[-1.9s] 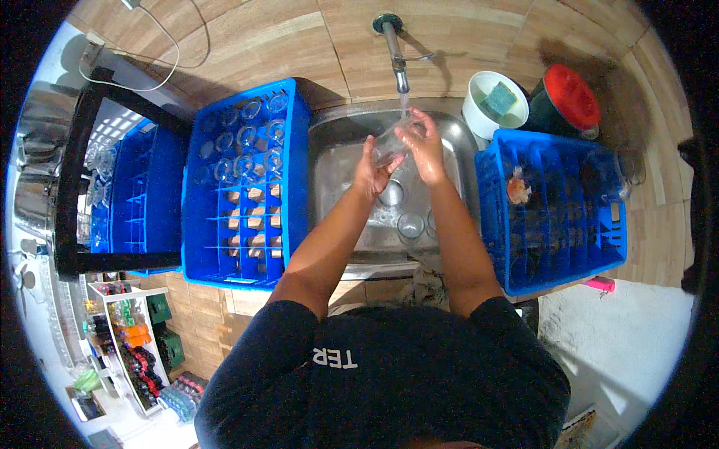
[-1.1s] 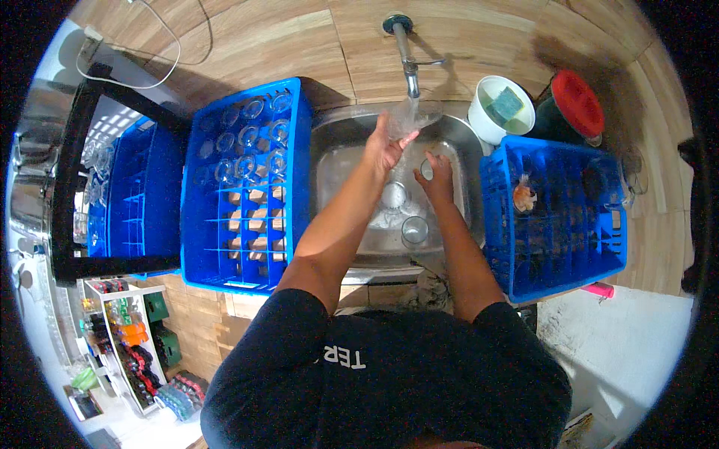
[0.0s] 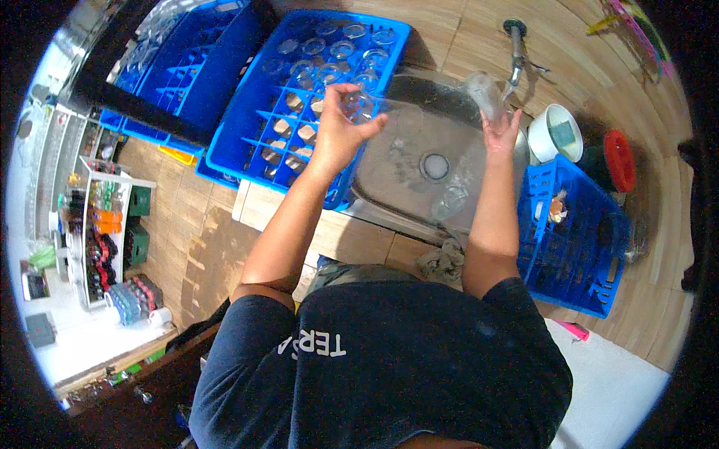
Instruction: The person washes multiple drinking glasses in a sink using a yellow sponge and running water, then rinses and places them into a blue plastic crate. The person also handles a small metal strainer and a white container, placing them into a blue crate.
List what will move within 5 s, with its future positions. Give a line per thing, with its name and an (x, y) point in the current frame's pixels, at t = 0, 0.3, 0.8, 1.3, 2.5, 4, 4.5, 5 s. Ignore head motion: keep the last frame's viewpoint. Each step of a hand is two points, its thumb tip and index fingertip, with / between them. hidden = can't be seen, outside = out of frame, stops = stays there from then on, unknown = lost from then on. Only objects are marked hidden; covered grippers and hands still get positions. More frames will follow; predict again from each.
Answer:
clear drinking glass: (358, 107) (263, 117) (193, 194) (222, 166) hidden hidden hidden hidden
clear drinking glass: (486, 97) (483, 91) (487, 123) (513, 112) (488, 124) (495, 109) (492, 90) (307, 100)
clear drinking glass: (451, 201) (451, 201) (451, 201) (451, 201) (451, 201) (449, 193) (468, 134) (495, 103)
left hand: (384, 117)/(355, 90) (227, 131)/(247, 126) (187, 195)/(190, 199) (226, 169)/(215, 163) (438, 85)/(446, 74) (470, 95)/(468, 100) (491, 96)/(481, 61) (304, 95)/(280, 85)
right hand: (518, 110)/(504, 104) (504, 101)/(486, 103) (511, 96)/(522, 87) (535, 103)/(551, 107) (475, 110)/(489, 93) (443, 192)/(453, 170) (462, 122)/(482, 101) (515, 114)/(500, 109)

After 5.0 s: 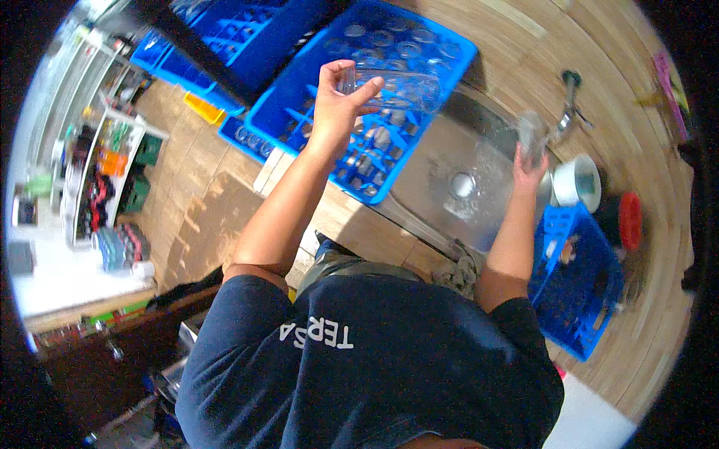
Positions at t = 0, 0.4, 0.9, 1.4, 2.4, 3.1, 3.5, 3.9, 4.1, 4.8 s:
clear drinking glass: (391, 90) (239, 117) (231, 121) hidden hidden hidden hidden hidden hidden hidden
clear drinking glass: (531, 139) (505, 142) (546, 148) (553, 161) (518, 149) (532, 145) (533, 133) (511, 129) (299, 93) (201, 124)
left hand: (378, 83)/(352, 66) (206, 140)/(228, 126) (229, 119)/(227, 130) (265, 96)/(259, 90) (279, 132)/(279, 118) (422, 155)/(434, 147) (501, 142)/(512, 121) (503, 140)/(493, 102) (315, 97)/(339, 97) (234, 120)/(222, 125)
right hand: (547, 154)/(533, 145) (541, 138)/(541, 135) (568, 137)/(578, 135) (582, 142)/(591, 150) (543, 135)/(544, 136) (547, 131)/(557, 132) (548, 133)/(529, 132) (570, 133)/(571, 125) (575, 131)/(585, 122) (487, 210)/(495, 206)

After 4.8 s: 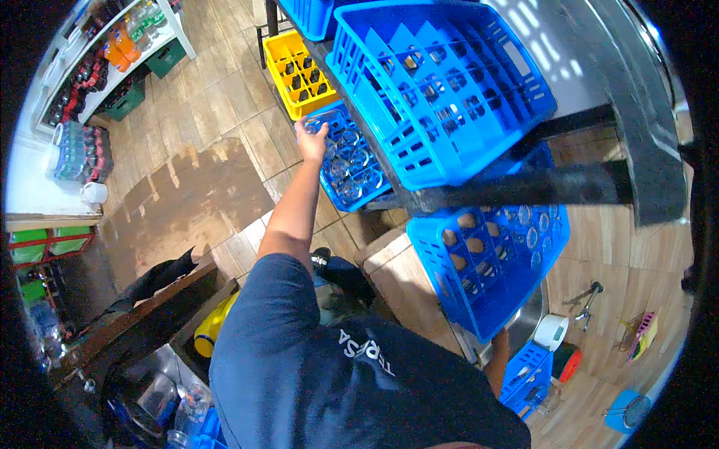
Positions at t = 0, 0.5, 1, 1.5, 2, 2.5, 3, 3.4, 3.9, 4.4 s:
bunch of clear glasses: hidden hidden hidden (504, 393) (496, 391) (522, 399) (548, 382) (499, 314) (475, 292) (488, 278)
glass with dark drink residue: hidden hidden hidden (503, 403) (503, 403) (518, 412) (539, 396) (507, 329) (480, 316) (496, 320)
left hand: (326, 125)/(305, 118) (343, 148)/(340, 134) (452, 262)/(469, 265) (496, 382)/(505, 380) (497, 392)/(495, 396) (519, 403)/(517, 406) (539, 393)/(541, 394) (497, 323)/(497, 324) (473, 299)/(487, 294) (486, 277)/(483, 269)
right hand: (495, 330)/(498, 327) (487, 342)/(494, 340) (489, 359)/(502, 354) (503, 404)/(513, 406) (498, 411)/(511, 415) (501, 431)/(506, 423) (521, 398)/(546, 399) (497, 336)/(516, 326) (482, 319)/(496, 314) (506, 327)/(510, 322)

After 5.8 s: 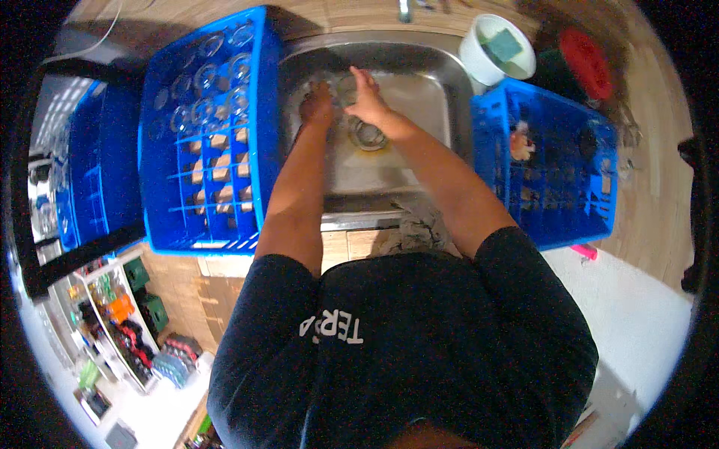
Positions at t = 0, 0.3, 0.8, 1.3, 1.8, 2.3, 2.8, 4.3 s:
cloudy dirty glass: (520, 144) (520, 144) (517, 146) (577, 241) (555, 316) (540, 314) (542, 315) (544, 319)
crumpled used napkin: (520, 141) (520, 141) (518, 142) (595, 270) (553, 332) (512, 321) stops
left hand: (327, 101)/(324, 86) (325, 105)/(320, 90) (378, 103)/(378, 80) (575, 229)/(572, 201) (554, 320)/(565, 297) (535, 317)/(553, 295) (538, 317)/(555, 296) (542, 330)/(560, 311)
right hand: (343, 107)/(349, 69) (391, 116)/(388, 70) (507, 155)/(526, 134) (591, 274)/(610, 253) (545, 324)/(561, 309) (511, 320)/(514, 315) (516, 315)/(506, 318) (534, 321)/(534, 313)

